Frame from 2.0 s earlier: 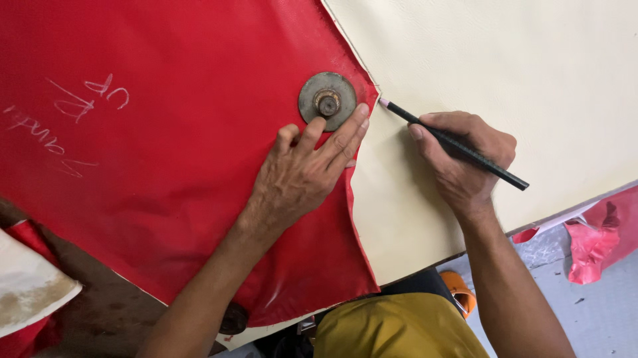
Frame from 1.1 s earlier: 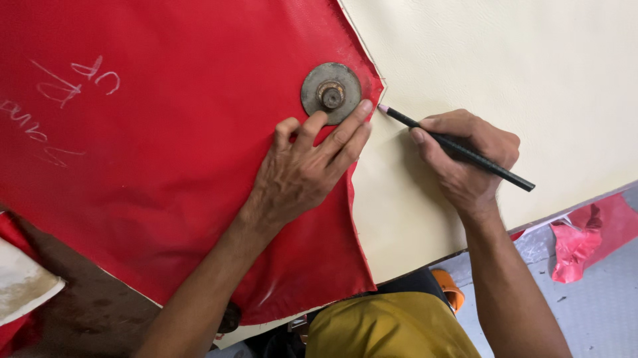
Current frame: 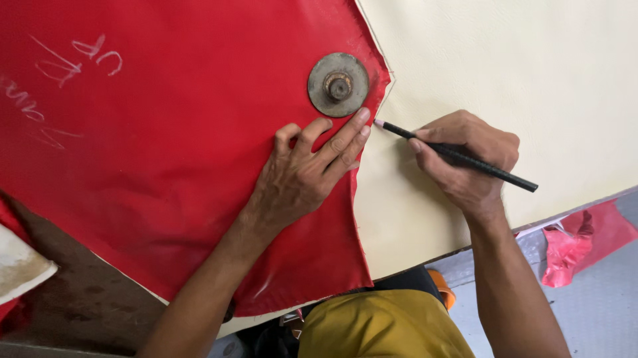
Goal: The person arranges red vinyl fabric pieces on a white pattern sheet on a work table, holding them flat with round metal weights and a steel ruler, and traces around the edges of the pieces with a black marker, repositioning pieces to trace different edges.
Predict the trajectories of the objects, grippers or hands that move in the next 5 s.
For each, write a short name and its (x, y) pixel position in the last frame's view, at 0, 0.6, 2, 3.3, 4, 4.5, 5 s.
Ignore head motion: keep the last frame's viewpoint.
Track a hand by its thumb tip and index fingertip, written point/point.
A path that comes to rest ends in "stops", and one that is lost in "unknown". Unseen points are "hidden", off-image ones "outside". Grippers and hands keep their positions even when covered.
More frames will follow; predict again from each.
black marker pencil: (456, 155) (458, 157) (449, 169) (441, 188) (457, 182) (460, 179) (462, 177)
left hand: (351, 157)/(363, 126) (343, 167)/(353, 144) (346, 171)/(358, 150) (353, 191)/(355, 161) (350, 202)/(350, 179) (359, 205)/(351, 183) (367, 202)/(359, 181)
right hand: (412, 139)/(427, 141) (413, 143)/(428, 142) (403, 159)/(418, 162) (401, 177)/(410, 172) (418, 169)/(429, 165) (421, 167)/(434, 161) (423, 169)/(435, 163)

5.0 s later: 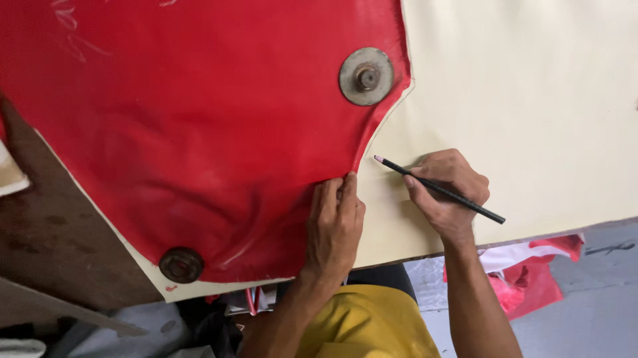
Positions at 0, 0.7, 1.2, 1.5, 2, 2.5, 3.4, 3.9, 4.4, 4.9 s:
black marker pencil: (439, 189) (428, 192) (426, 193) (424, 191) (433, 196) (438, 199) (439, 206) (432, 207) (430, 204) (426, 200)
left hand: (351, 194)/(350, 172) (346, 184)/(356, 161) (348, 184)/(356, 160) (343, 181)/(356, 158) (354, 200)/(352, 171) (336, 213)/(340, 190) (350, 214)/(348, 197) (349, 212)/(350, 180) stops
right hand: (407, 175)/(419, 171) (397, 177)/(409, 175) (394, 177)/(407, 176) (393, 178)/(404, 175) (399, 186)/(410, 184) (404, 188)/(419, 187) (407, 194)/(419, 192) (400, 194)/(412, 194) (402, 191)/(412, 189) (396, 189)/(407, 188)

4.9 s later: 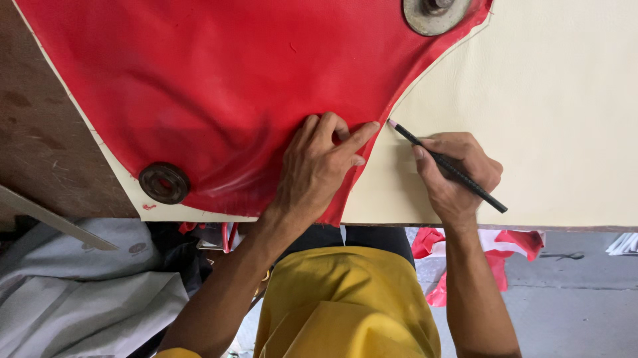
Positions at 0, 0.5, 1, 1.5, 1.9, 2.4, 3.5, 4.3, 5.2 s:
black marker pencil: (447, 165) (441, 178) (468, 166) (362, 167) (357, 203) (366, 202) (368, 210) outside hidden
large red vinyl piece with chalk writing: (244, 38) (244, 38) (244, 38) (244, 38) outside outside outside outside outside
left hand: (360, 162)/(376, 122) (362, 160)/(376, 122) (363, 162)/(367, 139) (285, 210)/(263, 203) (285, 182)/(280, 173) (362, 184)/(364, 179) (365, 183)/(369, 192) (338, 192)/(325, 196) outside
right hand: (416, 147)/(429, 148) (407, 160)/(418, 158) (442, 153)/(443, 145) (345, 170)/(336, 155) (341, 201)/(323, 200) (352, 197)/(332, 200) (354, 212)/(339, 205) outside unknown

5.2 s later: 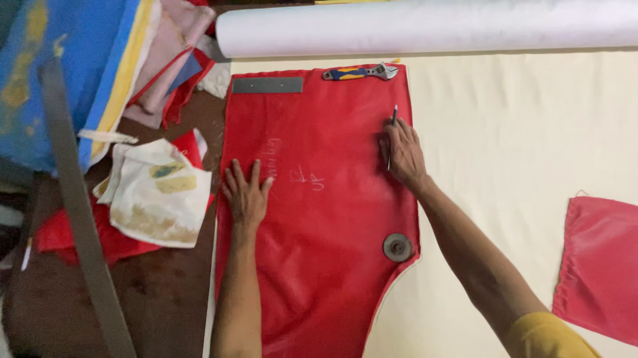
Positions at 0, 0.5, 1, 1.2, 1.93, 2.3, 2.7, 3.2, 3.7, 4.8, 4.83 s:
black marker pencil: (392, 137) (394, 127) (396, 118) (396, 99) (398, 98) (414, 85) (417, 80) (417, 77) (417, 75) (407, 334) (401, 341)
large red vinyl piece with chalk writing: (314, 204) (314, 204) (314, 204) (314, 204) (314, 204) (314, 204) (322, 201) (315, 200) (313, 203) (327, 239) (327, 239)
left hand: (273, 177)/(256, 157) (255, 138)/(241, 120) (253, 140)/(239, 122) (256, 136)/(243, 117) (256, 135)/(242, 117) (257, 135)/(241, 114) (234, 104)/(220, 94) (242, 72)/(244, 70) (244, 69)/(241, 67) (317, 352)/(311, 326) (318, 355)/(312, 327)

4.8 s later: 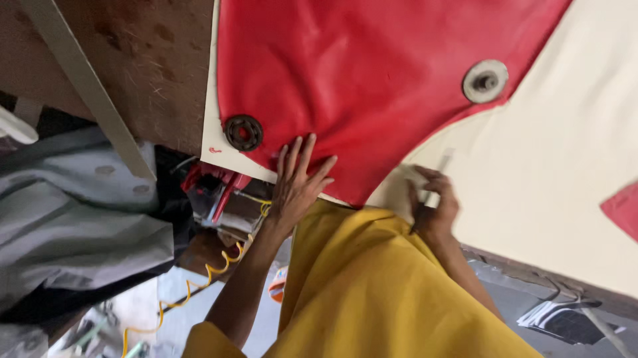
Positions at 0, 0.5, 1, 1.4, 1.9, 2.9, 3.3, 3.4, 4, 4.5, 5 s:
black marker pencil: (431, 193) (389, 214) (372, 219) (370, 216) (365, 213) (370, 213) (370, 215) (371, 215) (367, 214) (365, 219) (366, 220)
large red vinyl piece with chalk writing: (371, 55) (371, 55) outside outside outside outside outside outside outside outside (362, 4)
left hand: (332, 182)/(334, 155) (337, 204)/(350, 189) (338, 203)/(350, 192) (374, 176)/(381, 174) (370, 170)/(372, 174) (322, 122)/(323, 77) (233, 51)/(213, 37) (235, 53)/(220, 48) (229, 51)/(210, 49) (330, 137)/(334, 127) (370, 174)/(390, 156)
right hand: (410, 182)/(428, 188) (371, 202)/(386, 205) (355, 201)/(375, 209) (350, 202)/(372, 207) (352, 200)/(367, 204) (359, 200)/(372, 206) (356, 201)/(372, 207) (356, 201)/(372, 207) (356, 200)/(370, 210) (353, 204)/(367, 214) (352, 206)/(367, 216)

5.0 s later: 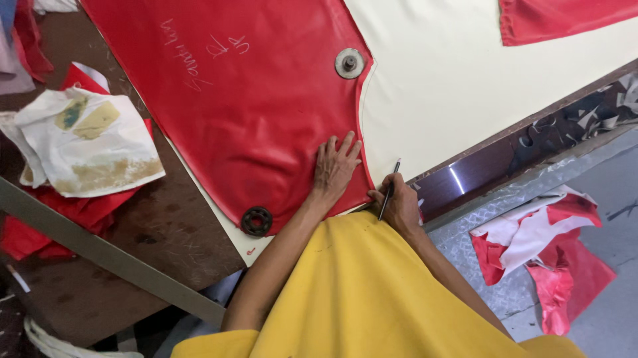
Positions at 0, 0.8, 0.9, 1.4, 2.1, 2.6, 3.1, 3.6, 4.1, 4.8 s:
black marker pencil: (389, 190) (406, 146) (405, 146) (405, 147) (405, 148) (408, 156) (414, 172) (420, 188) (429, 183) (440, 100)
large red vinyl piece with chalk writing: (244, 72) (258, 100) stops
left hand: (360, 162)/(358, 139) (370, 181)/(361, 139) (369, 181)/(361, 140) (370, 182)/(361, 141) (371, 182)/(361, 140) (372, 182)/(361, 140) (373, 183)/(363, 141) (374, 184)/(364, 141) (373, 179)/(361, 149) (355, 109)/(356, 83)
right hand: (370, 191)/(387, 186) (384, 141)/(384, 137) (384, 141)/(385, 137) (383, 143)/(384, 139) (383, 145)/(383, 144) (387, 157)/(387, 155) (394, 175)/(394, 173) (402, 198)/(401, 196) (410, 176)/(405, 173) (423, 90)/(418, 86)

